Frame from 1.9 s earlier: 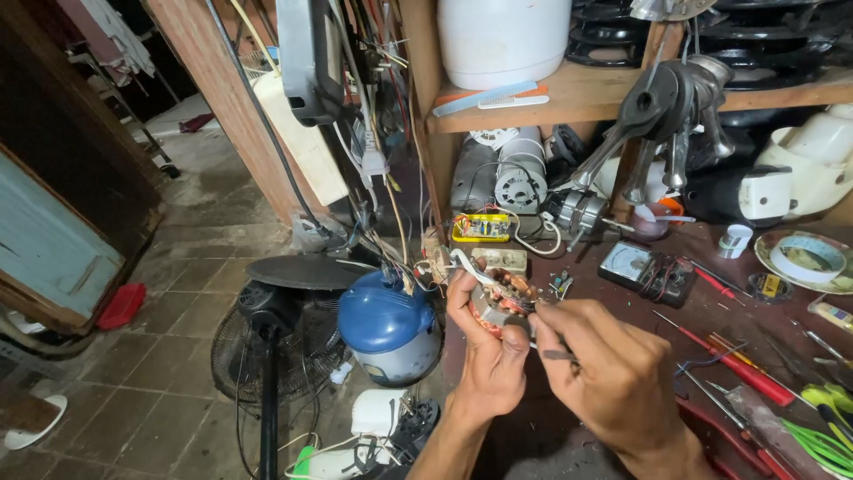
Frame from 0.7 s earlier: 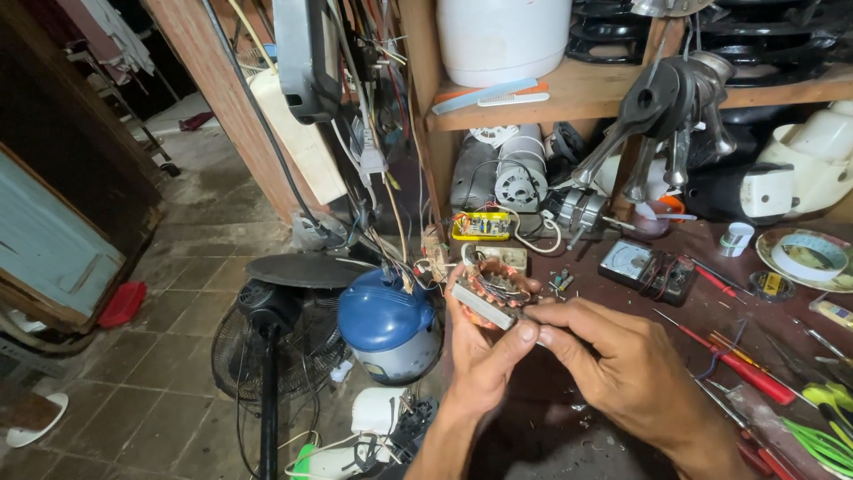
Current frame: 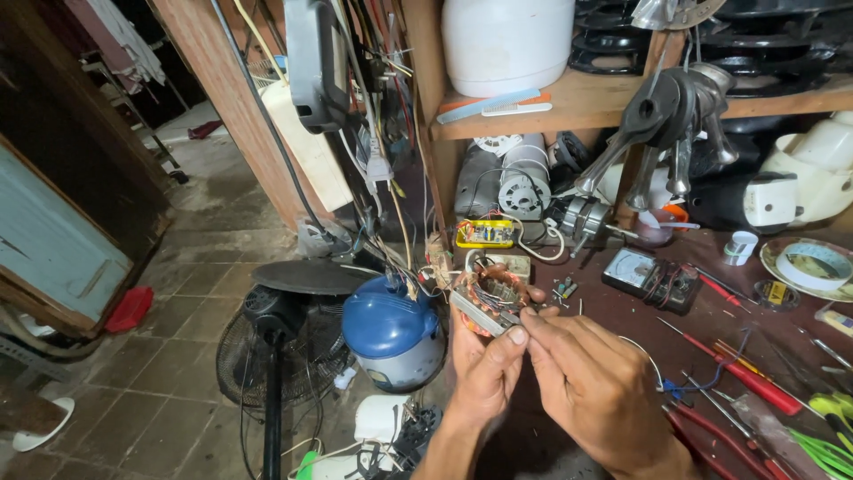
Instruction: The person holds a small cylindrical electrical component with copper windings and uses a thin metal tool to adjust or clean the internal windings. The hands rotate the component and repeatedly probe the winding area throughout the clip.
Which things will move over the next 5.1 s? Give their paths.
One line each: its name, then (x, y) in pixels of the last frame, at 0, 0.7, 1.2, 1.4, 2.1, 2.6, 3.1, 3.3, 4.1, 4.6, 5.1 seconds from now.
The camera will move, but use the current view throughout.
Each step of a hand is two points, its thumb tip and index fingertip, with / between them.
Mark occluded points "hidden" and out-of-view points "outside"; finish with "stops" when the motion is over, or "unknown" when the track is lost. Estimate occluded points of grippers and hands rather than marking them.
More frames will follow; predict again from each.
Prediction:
thin metal tool: (514, 319) (512, 316) (514, 317) (512, 319) (519, 322) (523, 326) (541, 333) (567, 359) (586, 358) (560, 379) (582, 365)
left hand: (524, 332)/(496, 277) (521, 331)/(485, 274) (526, 335)/(476, 270) (522, 339)/(471, 269) (486, 319)/(466, 274) (505, 326)/(466, 276) (501, 323)/(467, 280) (501, 325)/(470, 283) (488, 326)/(468, 282) stops
right hand: (533, 337)/(524, 317) (527, 335)/(523, 318) (530, 332)/(527, 319) (530, 327)/(524, 320) (525, 333)/(525, 326) (522, 334)/(528, 319) (521, 332)/(544, 332) (526, 329)/(537, 323) (516, 344)/(536, 343) (522, 339)/(527, 329) (526, 339)/(526, 338)

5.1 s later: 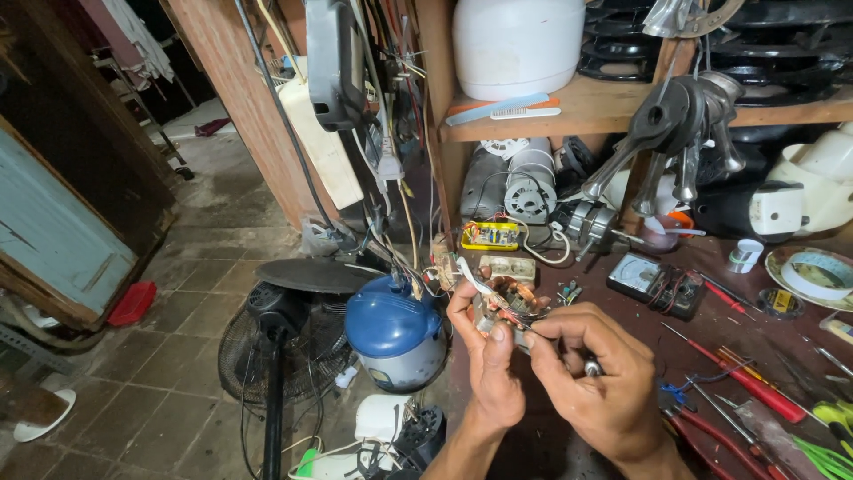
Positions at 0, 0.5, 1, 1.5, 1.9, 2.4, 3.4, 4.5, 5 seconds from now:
copper-wound motor stator: (507, 308) (506, 308) (508, 309) (516, 311) (508, 310) (507, 306) (526, 309) (516, 310) (513, 308)
thin metal tool: (590, 365) (595, 364) (600, 363) (611, 360) (605, 360) (611, 363) (616, 358) (539, 331) (540, 328)
left hand: (501, 328)/(477, 285) (497, 327)/(474, 287) (510, 334)/(481, 290) (513, 339)/(488, 291) (500, 326)/(479, 286) (476, 307)/(496, 275) (484, 297)/(544, 280) (479, 306)/(529, 276) (474, 304)/(525, 278)
right hand: (535, 338)/(535, 337) (530, 338)/(540, 332) (540, 337)/(552, 330) (549, 347)/(559, 331) (541, 342)/(539, 334) (555, 334)/(539, 329) (563, 343)/(573, 314) (559, 346)/(549, 330) (559, 343)/(548, 325)

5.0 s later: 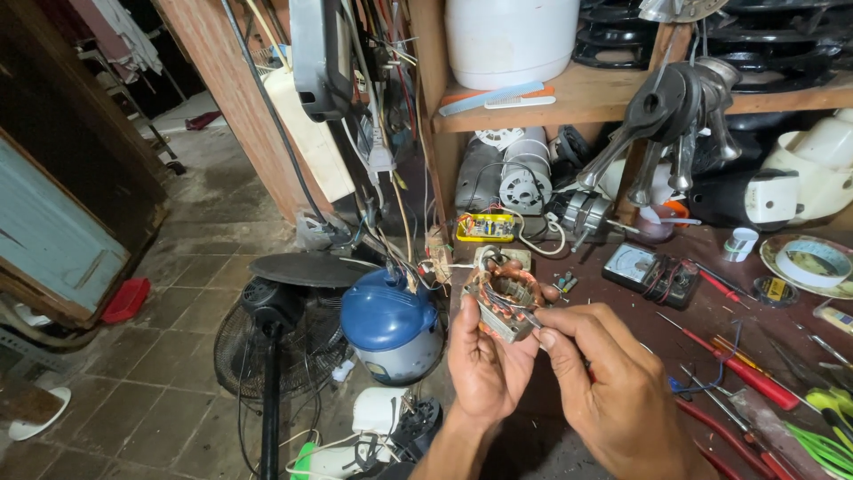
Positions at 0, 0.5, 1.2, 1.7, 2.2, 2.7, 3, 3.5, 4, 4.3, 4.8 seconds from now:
copper-wound motor stator: (505, 300) (499, 300) (497, 298) (488, 297) (493, 297) (486, 298) (484, 299) (483, 298) (490, 300) (490, 300) (480, 301)
thin metal tool: (532, 320) (531, 321) (525, 315) (515, 309) (521, 306) (513, 300) (512, 300) (512, 298) (520, 302) (520, 302) (510, 299)
left hand: (467, 297)/(517, 269) (532, 348)/(515, 270) (538, 328)/(506, 274) (526, 323)/(498, 280) (535, 319)/(498, 278) (524, 316)/(483, 276) (522, 317)/(488, 288) (525, 313)/(485, 286) (531, 317)/(487, 281) (529, 318)/(489, 284) (513, 326)/(479, 301)
right hand: (551, 334)/(541, 317) (553, 340)/(535, 310) (551, 335)/(531, 309) (540, 330)/(526, 304) (551, 329)/(533, 303) (542, 323)/(525, 298) (538, 324)/(526, 297) (540, 322)/(524, 294) (547, 326)/(532, 305) (547, 325)/(532, 301) (535, 324)/(524, 301)

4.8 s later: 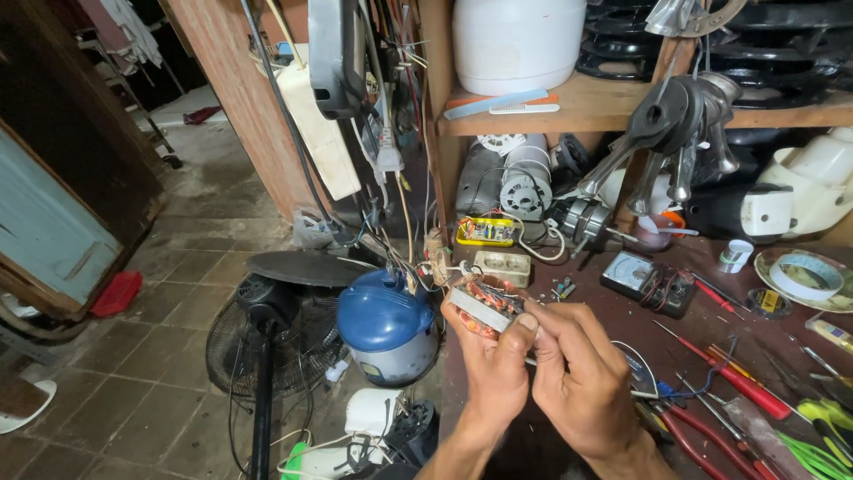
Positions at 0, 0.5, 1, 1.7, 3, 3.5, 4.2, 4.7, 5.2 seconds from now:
copper-wound motor stator: (485, 305) (489, 304) (493, 309) (501, 311) (500, 308) (516, 313) (517, 314) (519, 324) (524, 332)
thin metal tool: (517, 304) (528, 310) (524, 317) (532, 317) (544, 308) (598, 330) (606, 346) (605, 363) (611, 367)
left hand: (517, 331)/(484, 305) (530, 328)/(478, 282) (484, 314)/(468, 283) (494, 319)/(473, 287) (481, 310)/(480, 281) (508, 317)/(507, 289) (505, 315)/(512, 290) (505, 331)/(513, 288) (513, 346)/(521, 294)
right hand: (541, 329)/(530, 306) (544, 328)/(531, 298) (541, 332)/(531, 303) (548, 337)/(537, 308) (555, 326)/(542, 293) (559, 321)/(551, 322) (552, 335)/(549, 325) (555, 349)/(555, 353) (557, 351)/(551, 359)

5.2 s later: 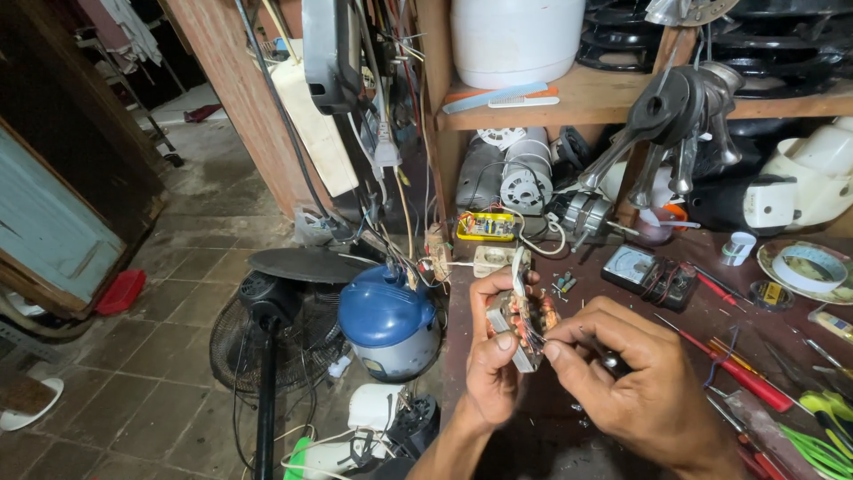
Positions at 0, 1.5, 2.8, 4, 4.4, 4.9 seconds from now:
copper-wound motor stator: (521, 325) (498, 321) (508, 321) (505, 318) (500, 317) (496, 318)
thin metal tool: (608, 360) (565, 398) (566, 396) (555, 398) (540, 408) (572, 399)
left hand: (509, 340)/(518, 287) (447, 300)/(493, 288) (453, 309)/(491, 286) (477, 330)/(490, 284) (490, 338)/(491, 279) (478, 332)/(487, 280)
right hand: (554, 345)/(548, 352) (513, 375)/(506, 364) (509, 358)/(512, 351) (512, 361)/(513, 375) (507, 368)/(498, 362) (515, 360)/(515, 356)

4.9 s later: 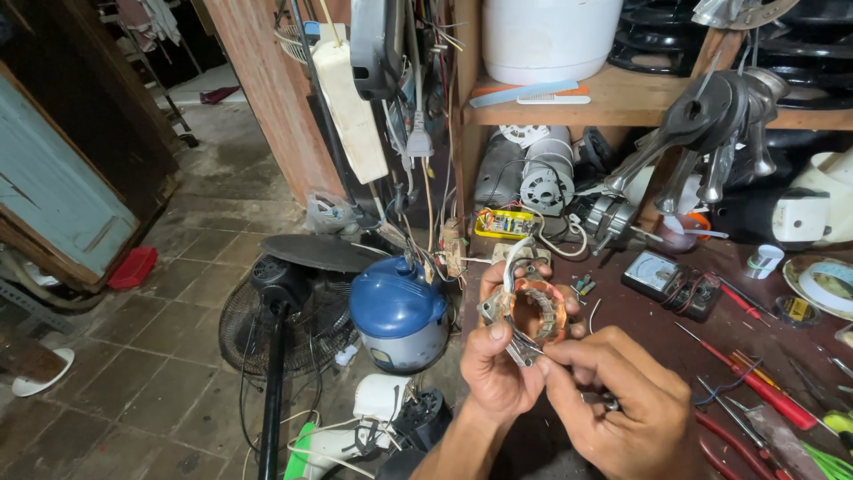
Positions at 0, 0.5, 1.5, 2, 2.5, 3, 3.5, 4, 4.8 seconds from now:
thin metal tool: (606, 401) (604, 397) (619, 377) (622, 373) (613, 385) (560, 426) (564, 436) (597, 393) (537, 350)
left hand: (508, 329)/(517, 277) (507, 336)/(519, 279) (539, 336)/(515, 272) (544, 334)/(518, 269) (525, 335)/(517, 268) (497, 342)/(532, 268) (494, 345)/(515, 283) (487, 338)/(513, 283) (503, 339)/(518, 280)
right hand: (547, 359)/(548, 355) (557, 354)/(558, 364) (581, 343)/(586, 336) (583, 340)/(587, 335) (568, 349)/(573, 343) (520, 369)/(527, 365) (519, 376)/(521, 366) (540, 393)/(552, 356) (557, 354)/(550, 349)

